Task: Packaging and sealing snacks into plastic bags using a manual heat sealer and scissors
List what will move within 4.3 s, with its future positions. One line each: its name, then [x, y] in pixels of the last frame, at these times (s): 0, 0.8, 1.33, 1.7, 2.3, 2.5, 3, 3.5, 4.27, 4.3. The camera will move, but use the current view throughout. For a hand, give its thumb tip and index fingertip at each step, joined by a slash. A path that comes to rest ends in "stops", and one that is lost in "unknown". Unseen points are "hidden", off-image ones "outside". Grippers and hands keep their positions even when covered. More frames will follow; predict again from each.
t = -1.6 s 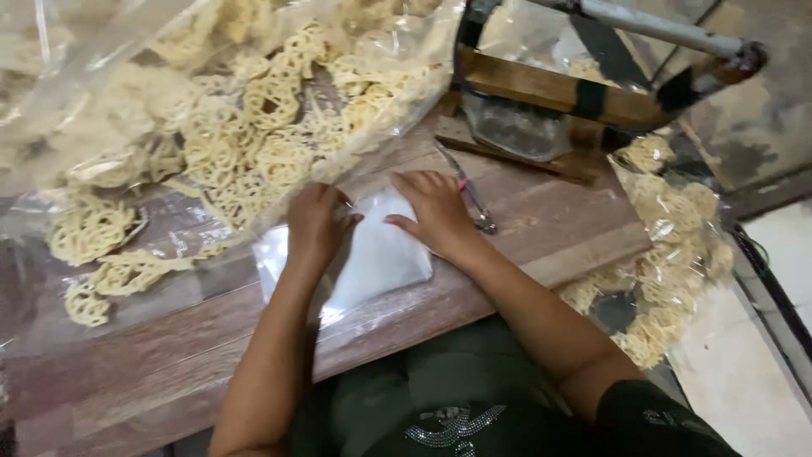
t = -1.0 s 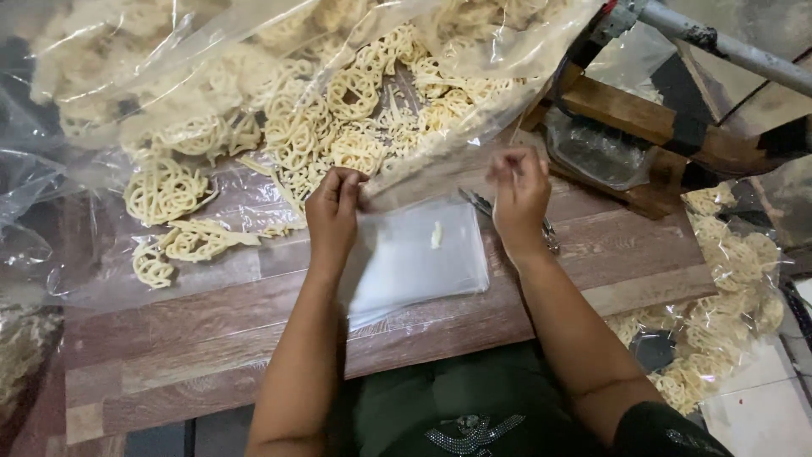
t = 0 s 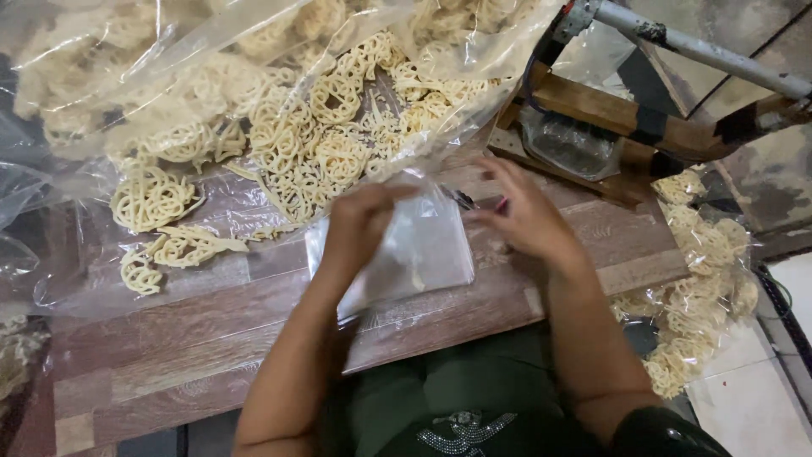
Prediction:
metal tongs with pink band: [497, 203] [417, 134] [427, 138] [399, 160] [403, 108] [406, 122] [381, 156] [343, 130] [373, 108] [366, 107]
small clear plastic bag: [400, 228] [266, 172] [268, 170] [309, 163] [270, 163] [268, 166] [277, 153] [228, 171] [236, 167] [233, 167]
round lattice cracker: hidden [327, 151] [315, 118] hidden hidden hidden hidden hidden hidden hidden
round lattice cracker: hidden [322, 103] [322, 103] [322, 103] [322, 103] [304, 82] [285, 131] hidden hidden hidden
left hand: [401, 204]/[406, 206] [248, 131]/[252, 114] [247, 128]/[249, 114] [301, 137]/[301, 107] [249, 135]/[256, 115] [240, 129]/[248, 112] [267, 132]/[271, 110] [188, 134]/[186, 106] [196, 131]/[214, 121] [194, 131]/[213, 121]
right hand: [469, 224]/[477, 164] [416, 147]/[404, 126] [417, 162]/[405, 126] [395, 179]/[383, 154] [386, 122]/[382, 117] [394, 153]/[381, 121] [387, 167]/[372, 155] [332, 141]/[317, 124] [375, 127]/[374, 87] [365, 130]/[365, 88]

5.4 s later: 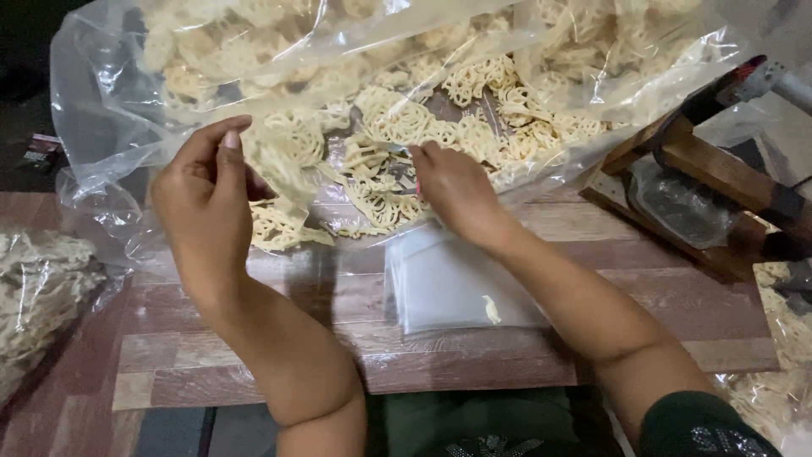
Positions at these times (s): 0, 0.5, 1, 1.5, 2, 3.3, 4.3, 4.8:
metal tongs with pink band: [409, 163] [437, 146] [496, 165] [566, 190] [602, 261] [626, 267] stops
small clear plastic bag: [279, 178] [312, 177] [386, 144] [453, 170] [527, 190] [454, 252] [666, 264] [699, 248]
round lattice cracker: [400, 124] [392, 107] [396, 119] [460, 141] [542, 159] hidden hidden hidden
left hand: [226, 140]/[249, 124] [290, 130]/[309, 119] [344, 103]/[356, 87] [437, 113]/[446, 89] [531, 111]/[547, 92] [461, 232]/[439, 181] [656, 223]/[680, 206] [691, 211]/[707, 193]
right hand: [422, 183]/[415, 153] [447, 175]/[445, 135] [521, 188]/[490, 146] [592, 229]/[562, 170] [589, 277]/[637, 205] [534, 217]/[551, 178] [720, 236]/[711, 216] [767, 237]/[782, 206]

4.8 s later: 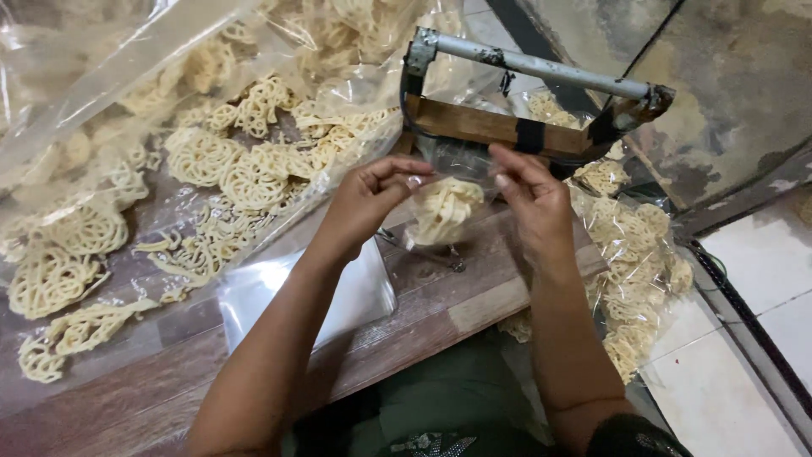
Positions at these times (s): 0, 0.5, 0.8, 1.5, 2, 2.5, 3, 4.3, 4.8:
small clear plastic bag: [444, 207] [476, 202] [486, 196] [500, 140] [514, 181] [508, 228] [553, 283] hidden hidden
small clear plastic bag: hidden hidden hidden hidden hidden hidden hidden [316, 283] [303, 264]
left hand: [416, 180]/[427, 159] [436, 169]/[457, 154] [448, 163]/[457, 153] [474, 69]/[475, 68] [503, 156]/[500, 151] [461, 191]/[461, 200] [571, 283]/[537, 233] [299, 250]/[298, 248] [220, 249]/[251, 276]
right hand: [492, 178]/[492, 149] [528, 174]/[526, 171] [543, 159]/[542, 157] [577, 94]/[572, 98] [551, 144]/[566, 137] [603, 206]/[601, 211] [558, 297]/[601, 252] [319, 224]/[316, 221] [344, 209]/[339, 209]

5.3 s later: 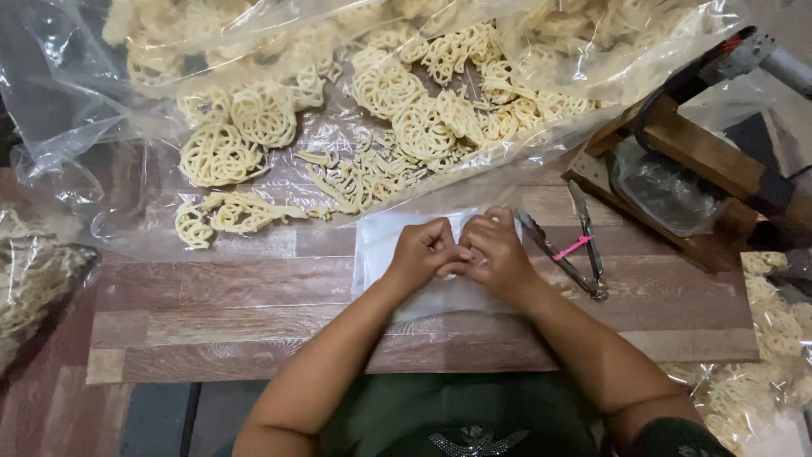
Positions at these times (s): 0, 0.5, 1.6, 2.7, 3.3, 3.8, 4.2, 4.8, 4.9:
metal tongs with pink band: [571, 248] [571, 248] [513, 168] [436, 168] [422, 139] [358, 108] [493, 80] [477, 62] [474, 53]
small clear plastic bag: [447, 264] [457, 259] [364, 181] [349, 167] [339, 166] [324, 162] [341, 163] [352, 161] [351, 158]
round lattice cracker: [421, 128] [421, 128] [421, 128] [355, 162] [346, 158] hidden hidden hidden hidden
left hand: [472, 253]/[451, 252] [459, 233]/[441, 219] [354, 151]/[353, 135] [326, 164]/[324, 137] [313, 168]/[309, 133] [303, 164]/[297, 129] [319, 162]/[314, 130] [329, 161]/[329, 134] [328, 160]/[328, 132]
right hand: [438, 268]/[469, 259] [477, 231]/[485, 225] [510, 193]/[521, 126] [441, 200]/[432, 153] [421, 156]/[410, 115] [352, 127]/[329, 102] [492, 112]/[503, 69] [460, 90]/[486, 79] [455, 77]/[471, 80]

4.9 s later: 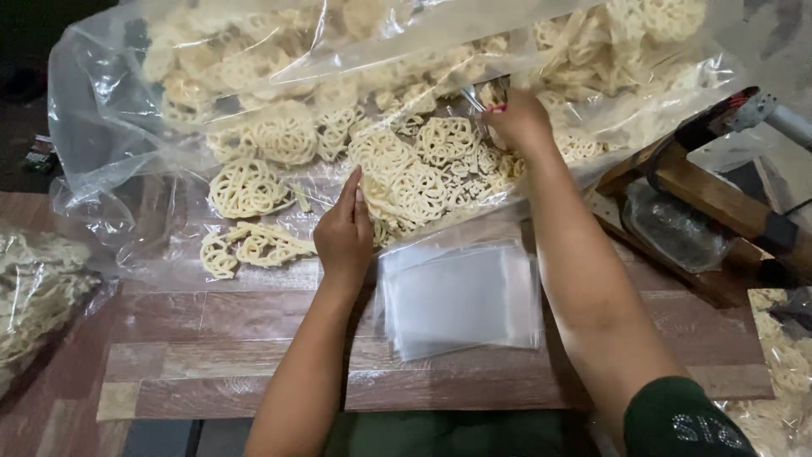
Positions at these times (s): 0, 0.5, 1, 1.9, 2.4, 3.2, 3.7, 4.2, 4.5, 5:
metal tongs with pink band: [492, 102] [492, 151] [463, 210] [437, 208] [435, 210] [458, 218] [487, 180] [481, 116] [492, 171] [448, 200]
small clear plastic bag: [378, 197] [379, 202] [377, 201] [365, 204] [364, 205] [365, 199] [354, 198] [350, 191] [348, 194] [373, 192]
round lattice cracker: [492, 94] [439, 121] [383, 185] hidden hidden hidden hidden hidden hidden hidden
round lattice cracker: hidden hidden hidden hidden hidden hidden hidden hidden [414, 144] [378, 182]
left hand: [356, 199]/[357, 172] [357, 199]/[360, 173] [353, 199]/[356, 171] [344, 198]/[344, 172] [342, 197]/[344, 170] [335, 191]/[334, 161] [357, 200]/[361, 172] [358, 199]/[360, 174] [349, 200]/[352, 173] [366, 211]/[360, 181]
right hand: [475, 123]/[489, 126] [499, 182]/[495, 145] [473, 241]/[452, 192] [445, 240]/[433, 192] [438, 243]/[431, 191] [463, 246]/[453, 202] [485, 217]/[492, 168] [498, 127]/[485, 106] [501, 205]/[489, 164] [454, 220]/[445, 182]

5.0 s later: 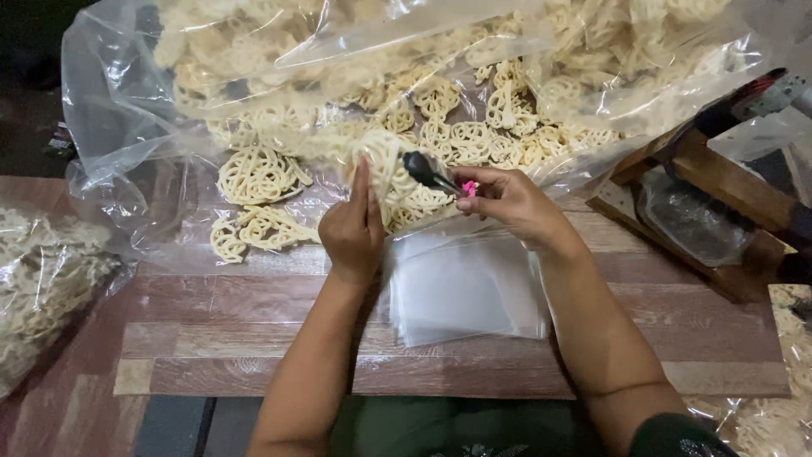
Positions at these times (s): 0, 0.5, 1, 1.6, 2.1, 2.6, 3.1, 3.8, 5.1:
metal tongs with pink band: [454, 184] [453, 197] [532, 158] [523, 151] [492, 206] [477, 207] [454, 209] [532, 191] [500, 228]
small clear plastic bag: [377, 175] [359, 181] [368, 175] [363, 177] [364, 184] [371, 180] [355, 180] [372, 161] [410, 179]
round lattice cracker: [383, 165] [368, 177] hidden hidden hidden hidden hidden hidden hidden
round lattice cracker: hidden hidden hidden [470, 122] [401, 197] [395, 192] hidden hidden hidden
left hand: [371, 194]/[365, 163] [369, 192]/[364, 161] [369, 189]/[368, 158] [366, 187]/[365, 157] [366, 188]/[365, 161] [367, 189]/[364, 158] [415, 214]/[419, 190] [383, 165]/[387, 132] [458, 208]/[469, 183]
right hand: [459, 205]/[451, 166] [466, 224]/[452, 187] [529, 191]/[542, 145] [533, 170]/[523, 140] [497, 222]/[478, 195] [486, 228]/[471, 188] [469, 228]/[449, 195] [532, 229]/[545, 165] [501, 249]/[495, 214]

